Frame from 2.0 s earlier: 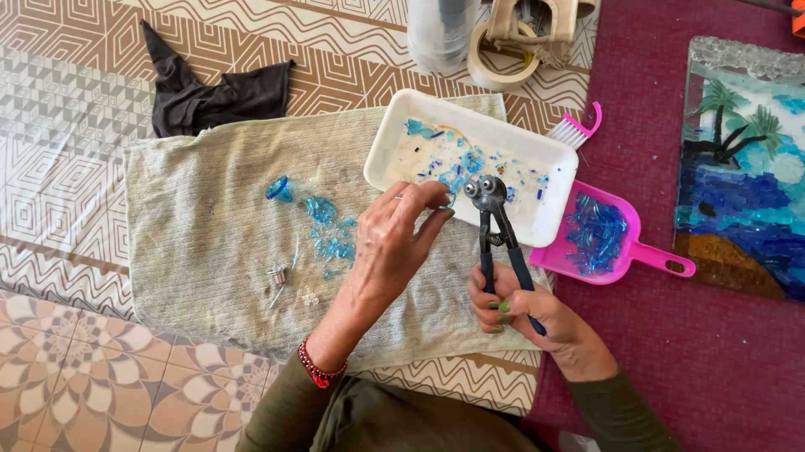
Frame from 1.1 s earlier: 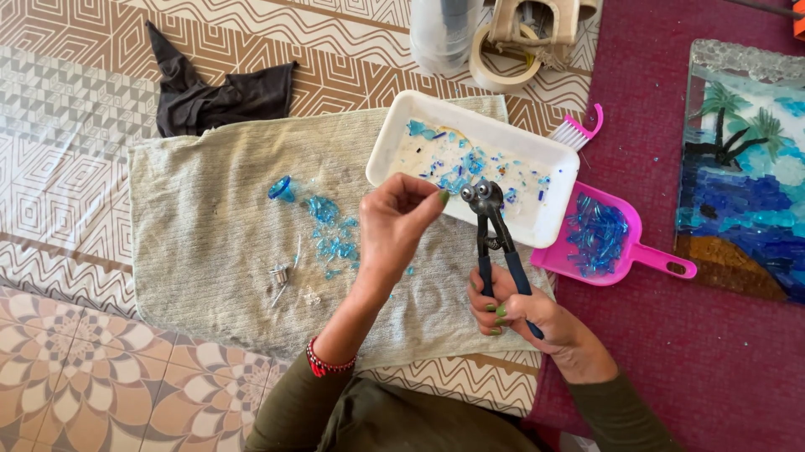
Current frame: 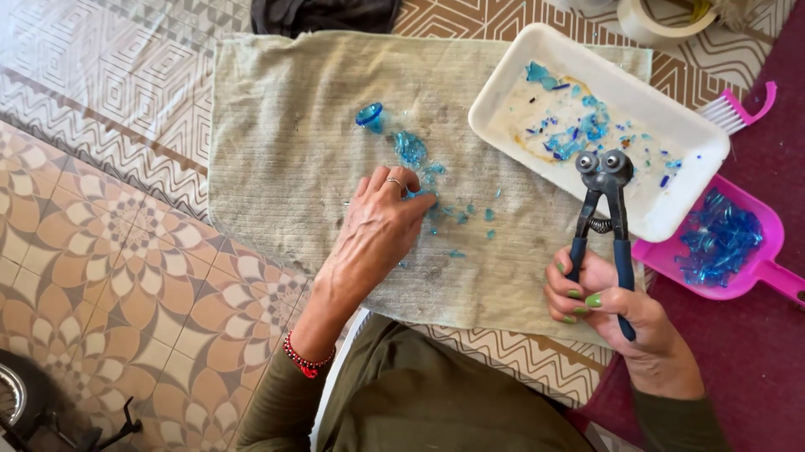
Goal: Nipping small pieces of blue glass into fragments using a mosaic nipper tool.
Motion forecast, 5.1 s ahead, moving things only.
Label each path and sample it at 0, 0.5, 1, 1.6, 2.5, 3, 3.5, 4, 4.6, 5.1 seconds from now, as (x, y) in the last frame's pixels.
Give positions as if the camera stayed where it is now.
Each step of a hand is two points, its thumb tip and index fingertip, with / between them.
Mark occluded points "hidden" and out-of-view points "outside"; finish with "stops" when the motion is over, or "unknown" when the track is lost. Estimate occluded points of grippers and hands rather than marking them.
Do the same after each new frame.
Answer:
mosaic nippers with blue handles: (602, 225) (605, 225) (608, 225) (610, 224) (599, 225) (594, 227) (593, 226) (590, 225) (585, 226) (583, 227)
small blue glass shard: hidden (421, 199) (480, 180) (497, 180) (580, 159) (582, 161) (578, 162) (575, 163) stops
left hand: (412, 206)/(425, 207) (440, 200)/(432, 200) (460, 167)/(484, 169) (498, 186)/(503, 162) (570, 164)/(571, 151) (573, 166)/(575, 157) (568, 167)/(572, 157) (567, 167)/(572, 159) (565, 168)/(566, 161) (562, 169)/(564, 162)
right hand: (593, 302)/(568, 275) (596, 304)/(570, 276) (596, 307)/(564, 267) (594, 305)/(566, 266) (583, 302)/(563, 265) (583, 305)/(565, 271) (580, 300)/(568, 272) (571, 291)/(568, 273) (565, 294)/(562, 275) (564, 294)/(563, 277)

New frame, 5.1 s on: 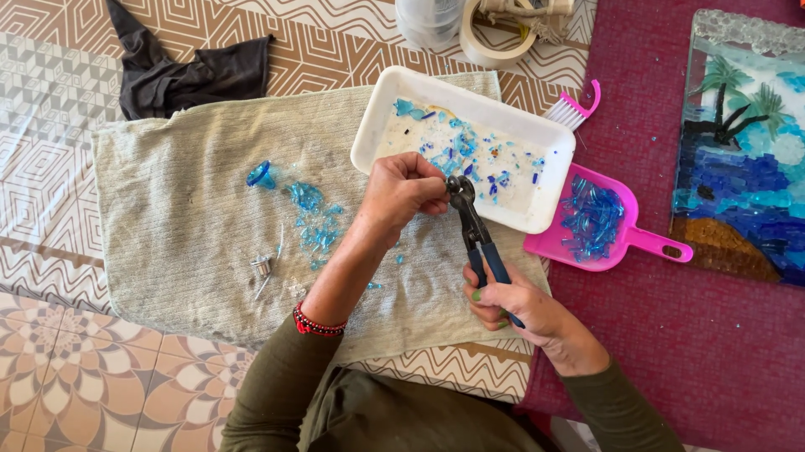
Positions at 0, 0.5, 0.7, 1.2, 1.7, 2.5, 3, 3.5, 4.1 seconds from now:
mosaic nippers with blue handles: (475, 235) (476, 235) (476, 235) (478, 235) (488, 246) (481, 229) (480, 231) (475, 234) (467, 236)
large light blue glass shard: (405, 108) (405, 108) (405, 108) (405, 108) (405, 108) (406, 105) (410, 99) (419, 118) (419, 118)
left hand: (443, 188)/(444, 181) (442, 187)/(443, 180) (440, 187)/(443, 180) (441, 190)/(444, 181) (530, 188)/(545, 165) (387, 103)/(394, 106) (394, 102)/(398, 106) (367, 126)/(371, 80) (271, 232)/(294, 200)
right hand: (474, 300)/(470, 284) (480, 305)/(464, 283) (477, 304)/(467, 284) (487, 298)/(471, 282) (483, 295)/(462, 282) (492, 299)/(467, 276) (493, 300)/(466, 277) (491, 298)/(468, 287) (483, 298)/(461, 289)

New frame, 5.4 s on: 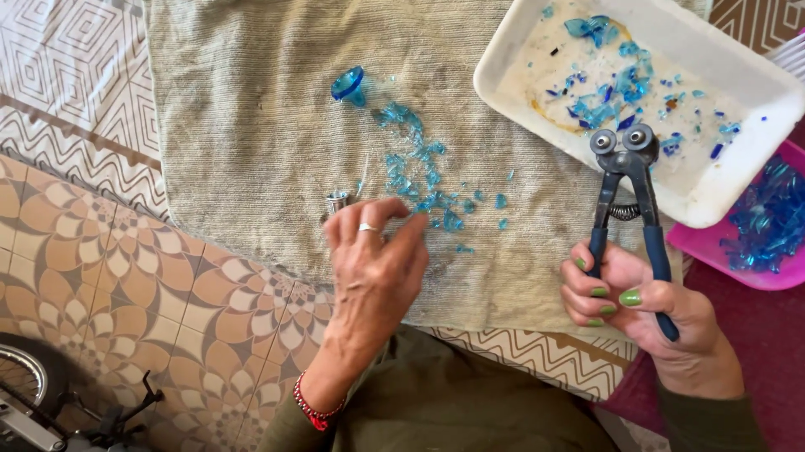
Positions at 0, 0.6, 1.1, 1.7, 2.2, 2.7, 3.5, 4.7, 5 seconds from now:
small blue glass shard: hidden hidden hidden hidden hidden (477, 213) (491, 222) (477, 209) hidden
left hand: (412, 228)/(424, 214) (400, 219)/(422, 208) (398, 221)/(422, 208) (420, 211)/(427, 216) (437, 214)/(433, 223) (472, 224)/(477, 198) (493, 234)/(492, 219) (468, 214)/(476, 202) (497, 204)/(495, 201)

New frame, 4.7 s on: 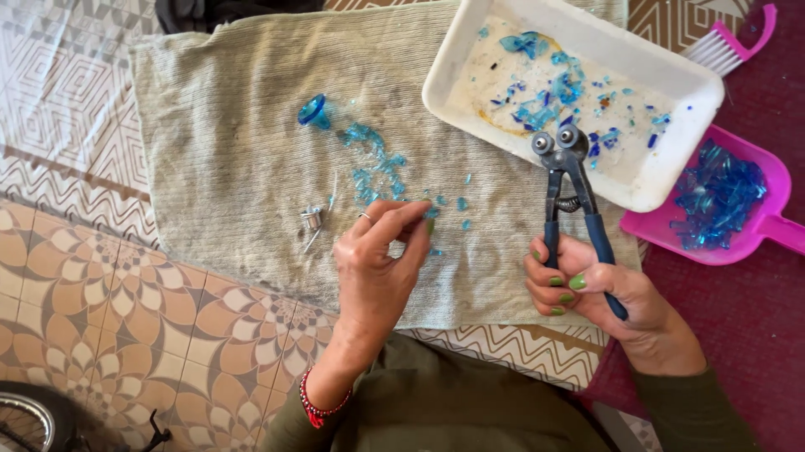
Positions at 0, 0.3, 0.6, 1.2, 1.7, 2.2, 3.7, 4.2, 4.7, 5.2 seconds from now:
mosaic nippers with blue handles: (569, 203) (570, 204) (569, 205) (569, 207) (570, 206) (569, 214) (561, 244) stops
metal spray cap with tube: (311, 220) (311, 220) (311, 220) (311, 220) (311, 220) (311, 220) (311, 220) (311, 220) (311, 220) (327, 215)
left hand: (424, 218)/(430, 207) (454, 208)/(452, 206) (461, 209)/(462, 209) (477, 175)/(476, 186) (440, 212)/(431, 210) (441, 168)/(430, 183) (474, 291)/(475, 284) (469, 312)/(471, 306) (373, 253)/(380, 253) (342, 224)/(344, 216)
right hand: (582, 282)/(544, 262) (582, 283)/(545, 262) (574, 292)/(535, 256) (574, 291)/(537, 257) (572, 294)/(534, 258) (565, 303)/(536, 263) (482, 297)/(477, 276) (478, 280)/(477, 267) (522, 246)/(521, 229) (557, 187)/(544, 174)

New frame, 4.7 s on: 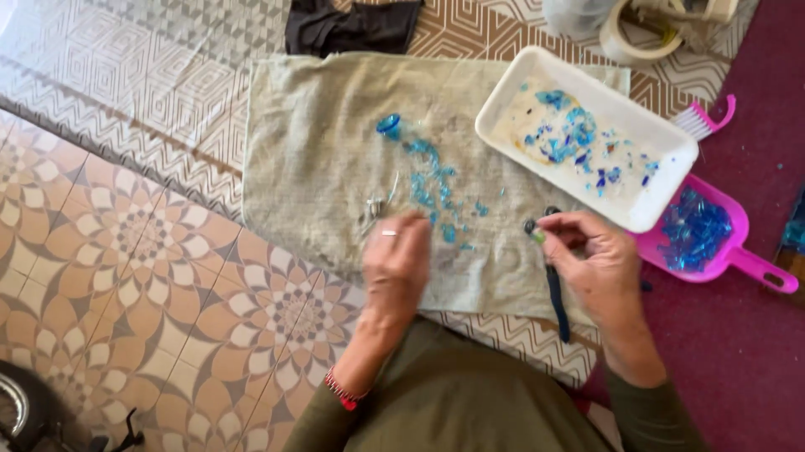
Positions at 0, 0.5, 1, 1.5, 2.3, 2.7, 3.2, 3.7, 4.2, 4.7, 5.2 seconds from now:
mosaic nippers with blue handles: (556, 270) (556, 270) (556, 270) (556, 270) (556, 270) (556, 270) (556, 270) (556, 270) (556, 270) (556, 270) (567, 247)
blue glass chunk: hidden hidden (458, 253) (458, 253) (482, 218) (481, 223) (487, 224) (482, 231) (481, 243) (481, 236) (477, 227)
metal spray cap with tube: (375, 208) (382, 200) (372, 187) stops
left hand: (424, 226)/(429, 227) (393, 208)/(397, 201) (427, 202)/(442, 189) (423, 235)/(434, 224) (403, 200)/(412, 195) (437, 225)/(441, 215) (431, 223)/(436, 215) (449, 232)/(454, 218) (470, 231)/(483, 235) (468, 228)/(480, 233) (475, 238)/(475, 217)
right hand: (542, 236)/(543, 222) (571, 197)/(562, 184) (451, 195)/(446, 186) (468, 199)/(461, 194) (481, 215)/(477, 206) (470, 231)/(476, 210) (483, 234)/(492, 216) (483, 233)/(486, 231) (506, 227)/(494, 226) (554, 272)/(584, 237) (568, 339)/(631, 250)

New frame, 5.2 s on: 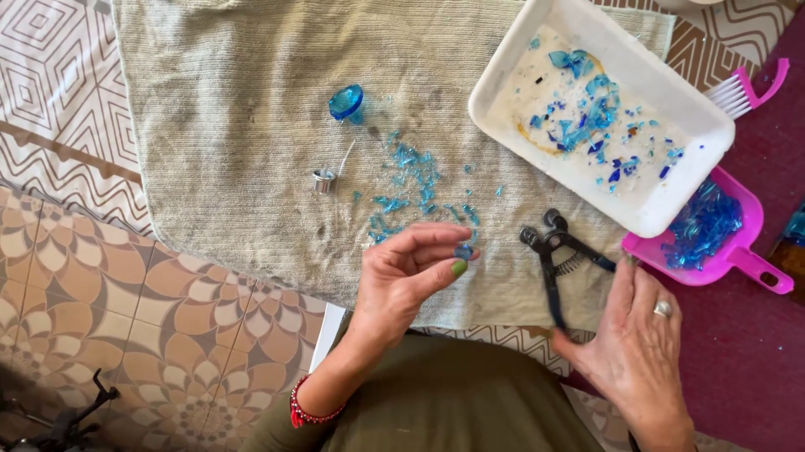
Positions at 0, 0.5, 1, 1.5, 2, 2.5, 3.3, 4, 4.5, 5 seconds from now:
mosaic nippers with blue handles: (566, 265) (563, 280) (490, 281) (488, 280) (484, 280) (486, 285) (477, 284) (493, 275) (492, 276) (482, 282)
blue glass chunk: (464, 252) (453, 243) (451, 242) (448, 242) (446, 241) (441, 248) (439, 244) (438, 250) (432, 241) (438, 242)
left hand: (461, 266)/(461, 237) (450, 252)/(454, 240) (447, 249)/(447, 237) (446, 249)/(446, 236) (444, 247)/(444, 237) (444, 252)/(441, 246) (440, 250)/(436, 242) (440, 256)/(441, 250) (432, 249)/(434, 239) (437, 251)/(427, 243)
right hand: (550, 338)/(629, 254) (561, 351)/(551, 316) (508, 362)/(484, 320) (513, 361)/(485, 327) (488, 345)/(482, 331) (485, 336)/(494, 338) (477, 338)/(491, 342) (497, 327)/(489, 327) (493, 332)/(491, 332) (486, 349)/(479, 339)

